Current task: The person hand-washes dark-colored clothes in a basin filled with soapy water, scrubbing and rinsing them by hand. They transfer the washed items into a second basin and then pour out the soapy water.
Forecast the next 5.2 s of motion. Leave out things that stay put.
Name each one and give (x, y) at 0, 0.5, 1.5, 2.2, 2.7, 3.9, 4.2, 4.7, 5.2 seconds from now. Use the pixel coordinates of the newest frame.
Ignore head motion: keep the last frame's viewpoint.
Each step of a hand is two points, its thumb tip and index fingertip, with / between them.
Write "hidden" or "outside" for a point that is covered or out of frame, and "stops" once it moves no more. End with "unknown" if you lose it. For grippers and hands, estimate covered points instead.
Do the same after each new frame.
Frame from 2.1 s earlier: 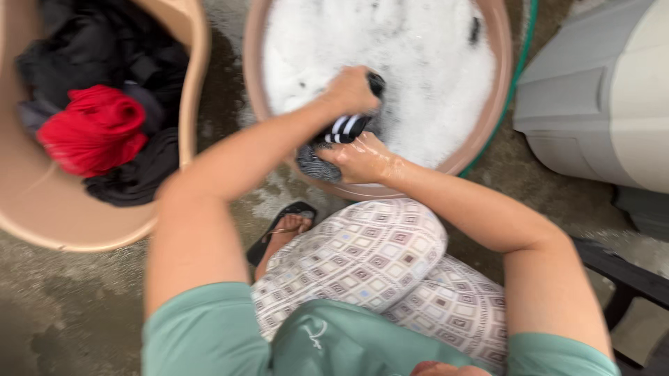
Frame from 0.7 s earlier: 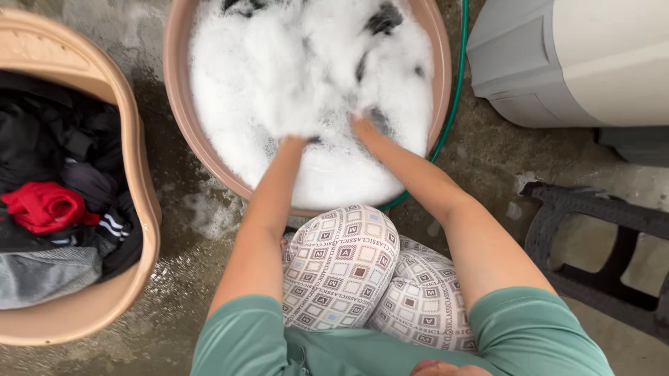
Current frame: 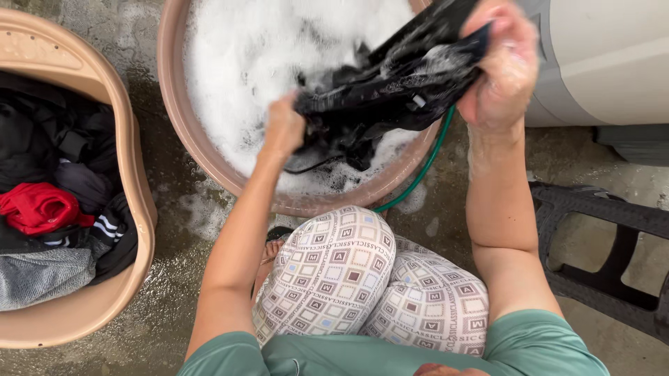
navy blue garment: (382, 92) (318, 129) (316, 81) (295, 109) (260, 152) (9, 214) stops
black underwear with lettered waistband: hidden hidden hidden hidden hidden (344, 91) (310, 91) (15, 145) (84, 112)
left hand: (292, 111)/(307, 82) (295, 128)/(289, 111) (242, 85)/(295, 52) (281, 81)/(304, 85) (286, 99)/(276, 93) (379, 105)/(369, 88) (304, 55)/(311, 71) (182, 72)/(71, 50) (356, 140)/(334, 98)
right hand: (485, 27)/(467, 43) (309, 132)/(308, 104) (339, 56)/(320, 50) (322, 74)/(334, 72) (274, 183)/(269, 186) (324, 132)/(325, 59) (301, 127)/(308, 102) (336, 126)/(337, 105) (375, 56)/(378, 58)

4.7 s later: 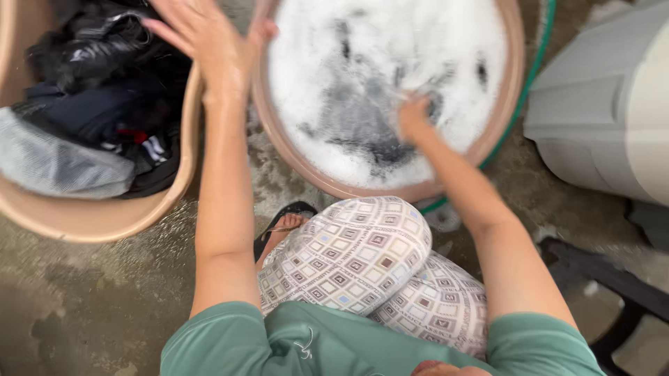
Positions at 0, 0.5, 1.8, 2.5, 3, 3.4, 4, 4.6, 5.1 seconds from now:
black underwear with lettered waistband: (102, 44) (171, 33) stops
black garment: (426, 107) (435, 89) (429, 87) (443, 114) (393, 87) (361, 123) (116, 115) (144, 154) (144, 154)
large black garment: hidden hidden hidden hidden hidden hidden hidden (358, 124) (358, 91)
left hand: (275, 25)/outside (401, 143)/(394, 97) (406, 135)/(378, 82) (439, 135)/(444, 112) (350, 49)/(376, 56) (393, 92)/(388, 99) (122, 79)/(75, 45) (344, 148)/(331, 130) (349, 95)/(348, 78)
right hand: (383, 126)/(389, 107) (461, 66)/(461, 69) (457, 95)/(460, 75) (438, 88)/(420, 84) (442, 67)/(420, 60) (347, 152)/(362, 140) (360, 160)/(356, 145) (360, 134)/(364, 136) (361, 133)/(366, 99)

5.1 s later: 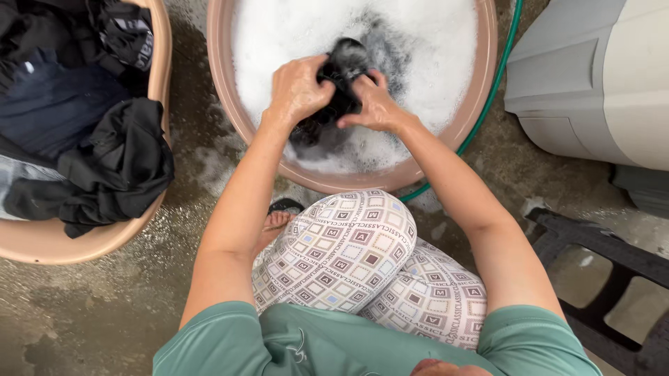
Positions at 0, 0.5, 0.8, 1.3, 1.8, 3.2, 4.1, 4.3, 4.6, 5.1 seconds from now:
large black garment: (334, 86) (349, 125) (387, 103) (359, 121) (427, 54) (409, 42) (408, 81) (374, 84) (145, 48) (92, 54)
left hand: (325, 90)/(323, 73) (334, 129)/(326, 118) (358, 86)/(356, 67) (351, 139)/(349, 109) (397, 111)/(369, 69) (337, 31)/(386, 30) (375, 40)/(400, 59) (334, 47)/(355, 56) (55, 86)/(84, 43) (325, 58)/(317, 5)
right hand: (342, 128)/(344, 92) (366, 119)/(369, 111) (409, 74)/(422, 17) (363, 129)/(365, 108) (500, 42)/(488, 31) (438, 55)/(434, 33) (439, 79)/(444, 48) (395, 87)/(398, 48) (420, 31)/(423, 13) (336, 129)/(328, 116)

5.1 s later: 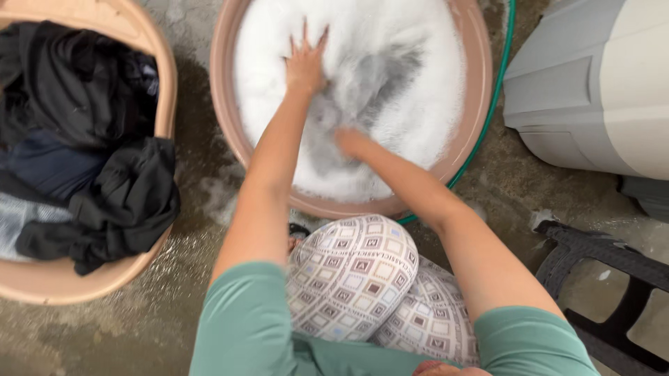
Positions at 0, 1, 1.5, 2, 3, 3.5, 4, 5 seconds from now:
round pinkish-brown basin: (351, 86) (351, 86) (351, 86) (361, 150) (349, 198) (388, 224) (458, 294) outside
green garden hose: (495, 94) (495, 94) (495, 94) hidden hidden hidden hidden (473, 277)
left hand: (326, 81)/(318, 30) (309, 55)/(315, 31) (226, 129)/(197, 105) (290, 188)/(277, 187) (214, 257)/(198, 237) (249, 257)/(240, 231) (352, 270)/(343, 242) (532, 297)/(542, 283)
right hand: (339, 146)/(331, 133) (413, 48)/(409, 58) (340, 150)/(342, 148) (319, 227)/(319, 198) (224, 293)/(248, 260) (228, 287)/(252, 256) (284, 288)/(299, 274) (420, 275)/(420, 270)

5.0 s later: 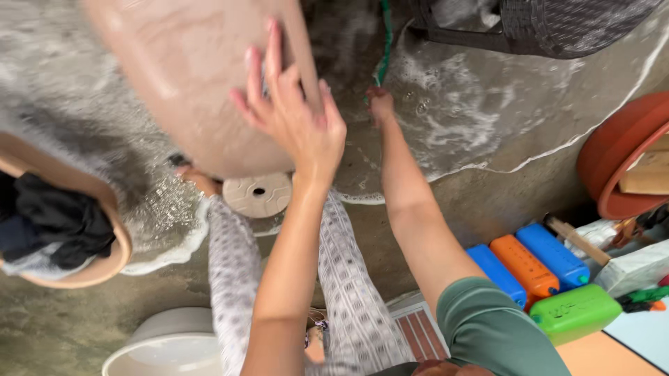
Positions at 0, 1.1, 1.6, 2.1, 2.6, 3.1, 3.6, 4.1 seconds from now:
round pinkish-brown basin: (209, 73) (147, 214) (159, 235) (147, 259) (72, 233) stops
green garden hose: (385, 57) (334, 129) (160, 331) (35, 342) (35, 342) (35, 342) (35, 342) (180, 88)
left hand: (321, 84)/(305, 60) (194, 259)/(140, 267) (229, 248)/(226, 244) (256, 249)/(248, 243) (252, 244)/(244, 238) (252, 188)/(248, 182) (275, 161)/(271, 155) (273, 74)/(245, 54)
right hand: (365, 87)/(369, 79) (356, 54)/(351, 53) (276, 224)/(270, 212) (268, 223)/(275, 220) (253, 200)/(256, 200) (274, 100)/(275, 114) (276, 77)/(278, 78) (296, 66)/(305, 52)

